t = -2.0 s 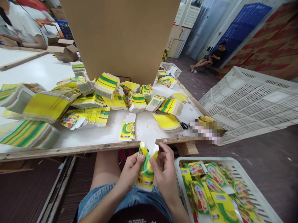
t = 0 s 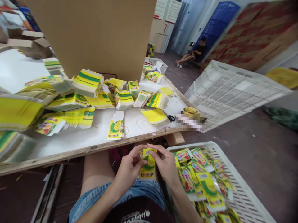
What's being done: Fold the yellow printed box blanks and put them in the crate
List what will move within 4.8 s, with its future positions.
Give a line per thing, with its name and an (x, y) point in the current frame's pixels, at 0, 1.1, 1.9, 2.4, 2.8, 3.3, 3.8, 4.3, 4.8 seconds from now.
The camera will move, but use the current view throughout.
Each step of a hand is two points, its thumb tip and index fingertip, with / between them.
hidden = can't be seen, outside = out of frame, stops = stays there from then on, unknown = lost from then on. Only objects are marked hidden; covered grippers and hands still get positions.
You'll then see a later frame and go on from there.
yellow printed box blank: (116, 128) (137, 145) (146, 162) (148, 181) (149, 175) (148, 176) (192, 180) hidden hidden
yellow printed box blank: hidden (118, 128) (118, 128) (118, 128) (118, 128) (118, 128) (118, 128) (118, 126) (146, 154)
right hand: (149, 152)/(146, 146) (142, 157)/(144, 141) (151, 157)/(150, 156) (156, 161)/(152, 167) (159, 159)/(153, 154) (149, 164)/(149, 154) (184, 171)/(187, 167) (148, 157)/(147, 154) (143, 152)/(147, 146)

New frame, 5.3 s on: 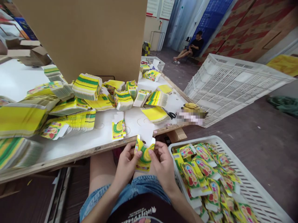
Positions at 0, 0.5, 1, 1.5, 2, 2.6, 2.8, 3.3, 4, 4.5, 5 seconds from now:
yellow printed box blank: (145, 153) (149, 172) (149, 165) (154, 165) hidden hidden hidden hidden hidden hidden hidden
yellow printed box blank: (118, 129) (118, 129) (118, 129) (118, 129) (118, 127) (144, 146) (143, 147) (148, 157) (146, 153) (148, 176) (145, 163)
left hand: (143, 151)/(141, 144) (147, 166)/(144, 150) (147, 159)/(147, 147) (154, 160)/(152, 148) (117, 133)/(112, 131) (141, 154)/(138, 157) (141, 154)/(138, 157) (146, 160)/(149, 157) (143, 152)/(139, 143) (146, 169)/(144, 157) (144, 160)/(145, 147)
right hand: (150, 150)/(152, 143) (155, 152)/(153, 156) (152, 156)/(150, 146) (157, 151)/(154, 146) (163, 168)/(162, 161) (144, 151)/(145, 137) (144, 153)/(143, 140) (146, 151)/(150, 145) (150, 151)/(151, 152) (153, 155)/(152, 163) (151, 156)/(147, 148)

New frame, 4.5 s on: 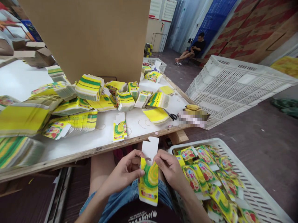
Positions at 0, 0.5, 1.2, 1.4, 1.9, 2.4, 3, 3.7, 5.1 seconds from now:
yellow printed box blank: (149, 178) (147, 165) (184, 158) hidden hidden hidden hidden hidden hidden
yellow printed box blank: (120, 129) (120, 129) (120, 129) (120, 129) (124, 129) (144, 166) (148, 157) (147, 169) hidden
left hand: (147, 171)/(145, 159) (145, 162)/(146, 148) (139, 144)/(136, 134) (121, 132)/(112, 128) (122, 135)/(120, 135) (147, 164)/(154, 159) (145, 157)/(140, 141) (147, 165)/(147, 148) (115, 131)/(112, 131)
right hand: (155, 157)/(153, 166) (152, 158)/(149, 150) (176, 155)/(176, 153) (184, 160)/(186, 156) (151, 152)/(149, 145) (150, 153)/(153, 149) (154, 153)/(156, 143) (157, 154)/(152, 149) (157, 157)/(156, 153)

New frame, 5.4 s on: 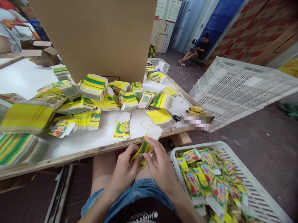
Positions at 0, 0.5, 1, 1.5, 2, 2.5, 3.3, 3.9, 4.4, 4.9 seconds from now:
yellow printed box blank: (144, 151) (149, 152) (149, 170) (147, 160) (154, 177) (150, 167) (199, 161) hidden hidden hidden
yellow printed box blank: (122, 129) (122, 129) (122, 129) (122, 129) (122, 129) (122, 129) (122, 129) (138, 140) (150, 168) (149, 158)
left hand: (140, 152)/(140, 153) (143, 158)/(142, 159) (150, 160)/(155, 163) (145, 153)/(145, 148) (151, 168)/(148, 154) (148, 162)/(148, 149) (134, 138)/(128, 129) (133, 142)/(132, 142) (150, 161)/(157, 157) (148, 154)/(145, 147)
right hand: (147, 154)/(146, 140) (149, 156)/(151, 142) (151, 158)/(151, 152) (151, 156)/(150, 160) (158, 155)/(155, 162) (154, 158)/(152, 149) (189, 158)/(188, 154) (152, 154)/(151, 142) (151, 154)/(155, 151) (154, 153)/(154, 155)

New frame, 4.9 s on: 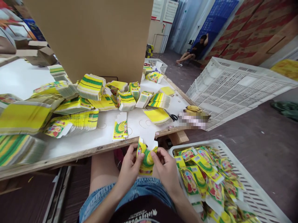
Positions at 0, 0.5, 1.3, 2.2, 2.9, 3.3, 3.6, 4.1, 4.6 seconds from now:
yellow printed box blank: (147, 156) (148, 172) (149, 165) (194, 159) hidden hidden hidden hidden hidden
yellow printed box blank: (120, 129) (120, 129) (120, 129) (120, 129) (142, 146) (145, 165) (143, 160) (147, 165) (147, 168)
left hand: (145, 153)/(143, 145) (147, 165)/(148, 155) (147, 160)/(147, 147) (124, 133)/(116, 128) (140, 151)/(138, 151) (146, 160)/(153, 158) (143, 151)/(147, 150) (144, 159)/(144, 143) (147, 167)/(145, 148)
right hand: (151, 151)/(152, 153) (154, 156)/(151, 156) (152, 156)/(150, 146) (184, 154)/(188, 151) (147, 150)/(148, 137) (148, 152)/(152, 148) (151, 150)/(154, 144) (153, 154)/(150, 146) (156, 156)/(154, 152)

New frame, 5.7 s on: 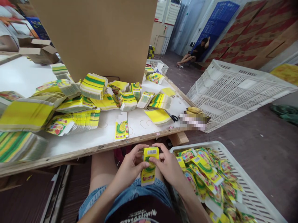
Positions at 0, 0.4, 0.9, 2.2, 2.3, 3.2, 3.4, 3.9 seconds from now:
yellow printed box blank: (149, 165) (152, 166) (187, 159) hidden hidden hidden hidden hidden
yellow printed box blank: (122, 129) (122, 129) (122, 129) (128, 127) (128, 128) (134, 145) (138, 145) (144, 163)
left hand: (151, 164)/(149, 148) (155, 165)/(151, 150) (123, 133)/(115, 130) (126, 134)/(124, 134) (127, 135)/(124, 135) (133, 136)/(136, 136) (137, 140)/(137, 138) (143, 158)/(141, 143)
right hand: (151, 158)/(151, 146) (156, 152)/(152, 148) (186, 157)/(191, 152) (133, 134)/(131, 123) (132, 133)/(130, 124) (140, 135)/(144, 128) (143, 139)/(144, 143) (150, 144)/(149, 150)

